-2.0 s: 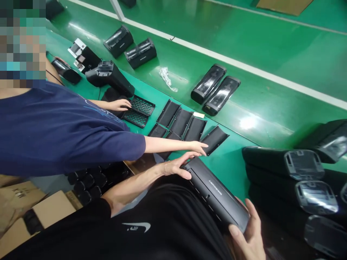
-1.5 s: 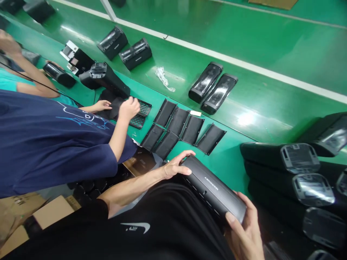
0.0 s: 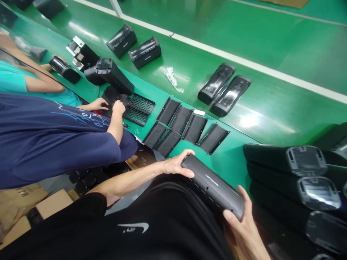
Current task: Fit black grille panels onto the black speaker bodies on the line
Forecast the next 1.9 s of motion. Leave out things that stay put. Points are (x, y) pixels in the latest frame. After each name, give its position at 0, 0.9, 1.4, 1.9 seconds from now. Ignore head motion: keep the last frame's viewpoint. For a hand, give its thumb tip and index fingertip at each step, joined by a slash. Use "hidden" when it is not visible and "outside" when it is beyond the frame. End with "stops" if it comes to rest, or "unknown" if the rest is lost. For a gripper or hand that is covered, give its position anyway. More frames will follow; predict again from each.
black speaker with grille: (213, 188) (210, 185) (214, 187) (220, 175)
left hand: (193, 177)/(194, 155) (198, 164)/(196, 155) (197, 170)/(198, 151) (194, 155)/(200, 143)
right hand: (226, 203)/(238, 187) (231, 189)/(225, 186) (235, 194)/(231, 186) (233, 196)/(253, 180)

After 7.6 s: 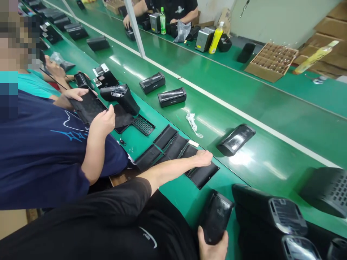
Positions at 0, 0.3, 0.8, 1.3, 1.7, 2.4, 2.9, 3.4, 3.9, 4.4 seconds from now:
black speaker body: (216, 217) (221, 206) stops
black grille panel: (203, 173) (213, 178) (205, 204) (206, 208) stops
left hand: (206, 161)/(208, 161) (204, 158)/(204, 160) (193, 173)/(189, 180) (193, 186)/(191, 186) (194, 186)/(192, 185) (194, 187)/(191, 185) (194, 182)/(192, 186) (192, 184)/(193, 186) stops
right hand: (202, 223)/(225, 230) (217, 214)/(236, 213) (225, 216)/(222, 210) (226, 218)/(225, 213) (226, 217)/(225, 212) (225, 218)/(224, 211) (226, 216)/(224, 211) (223, 217)/(223, 212) stops

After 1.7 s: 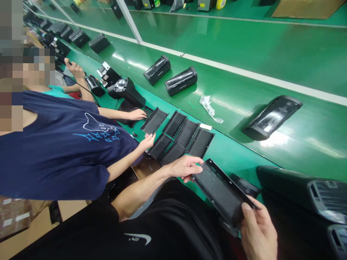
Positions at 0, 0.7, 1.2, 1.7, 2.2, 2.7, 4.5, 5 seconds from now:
black speaker body: (245, 189) (245, 189) (245, 189) (245, 189) (245, 189) (245, 189) (245, 189) (238, 190)
black grille panel: (221, 191) (222, 192) (222, 190) (221, 191) (221, 191) (220, 191) (185, 171) (191, 169)
left hand: (204, 171)/(203, 169) (204, 171)/(203, 170) (204, 167)/(203, 170) (203, 169)/(205, 171) (201, 169)/(205, 170) (201, 171)/(204, 169) (170, 151)/(199, 159) (175, 149)/(204, 158)

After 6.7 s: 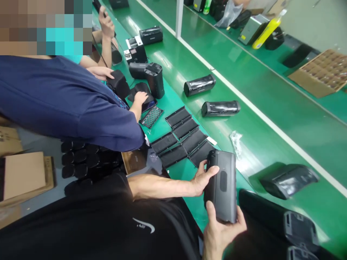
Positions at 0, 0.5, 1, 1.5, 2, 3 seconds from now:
black speaker body: (221, 186) (210, 220) (212, 215) (214, 213) (214, 227) (209, 207)
left hand: (218, 170)/(210, 162) (205, 197)/(211, 180) (204, 193)/(204, 177) (212, 194)/(219, 178) (203, 205)/(209, 185) (209, 178)/(207, 176)
right hand: (210, 204)/(238, 209) (223, 246)/(230, 233) (235, 239)/(236, 223) (213, 233)/(232, 206) (228, 248)/(238, 237) (224, 218)/(226, 214)

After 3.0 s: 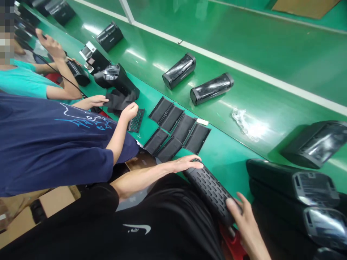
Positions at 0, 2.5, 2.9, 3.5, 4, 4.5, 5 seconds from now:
black speaker body: (211, 191) (308, 125) stops
black speaker body: (316, 144) (223, 170) (228, 169) stops
black grille panel: (210, 191) (308, 120) (308, 120) (308, 120) (308, 120) hidden hidden
black grille panel: (197, 138) hidden (210, 154) (214, 177) (213, 179) stops
right hand: (225, 200)/(231, 193) (213, 178)/(233, 169) (224, 169)/(232, 162) (233, 186)/(234, 185) (234, 187)/(234, 190) (231, 188)/(233, 190) (227, 190)/(231, 190)

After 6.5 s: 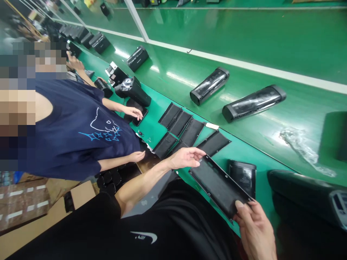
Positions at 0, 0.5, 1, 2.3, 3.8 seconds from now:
black grille panel: (221, 186) (220, 185) (221, 186) (246, 188) (226, 179)
left hand: (202, 166)/(205, 155) (201, 168)/(206, 156) (204, 168)/(210, 156) (227, 168)/(226, 155) (195, 149)/(213, 147)
right hand: (236, 200)/(242, 201) (237, 199)/(241, 200) (239, 199)/(244, 203) (271, 200)/(269, 205) (244, 199)/(247, 203)

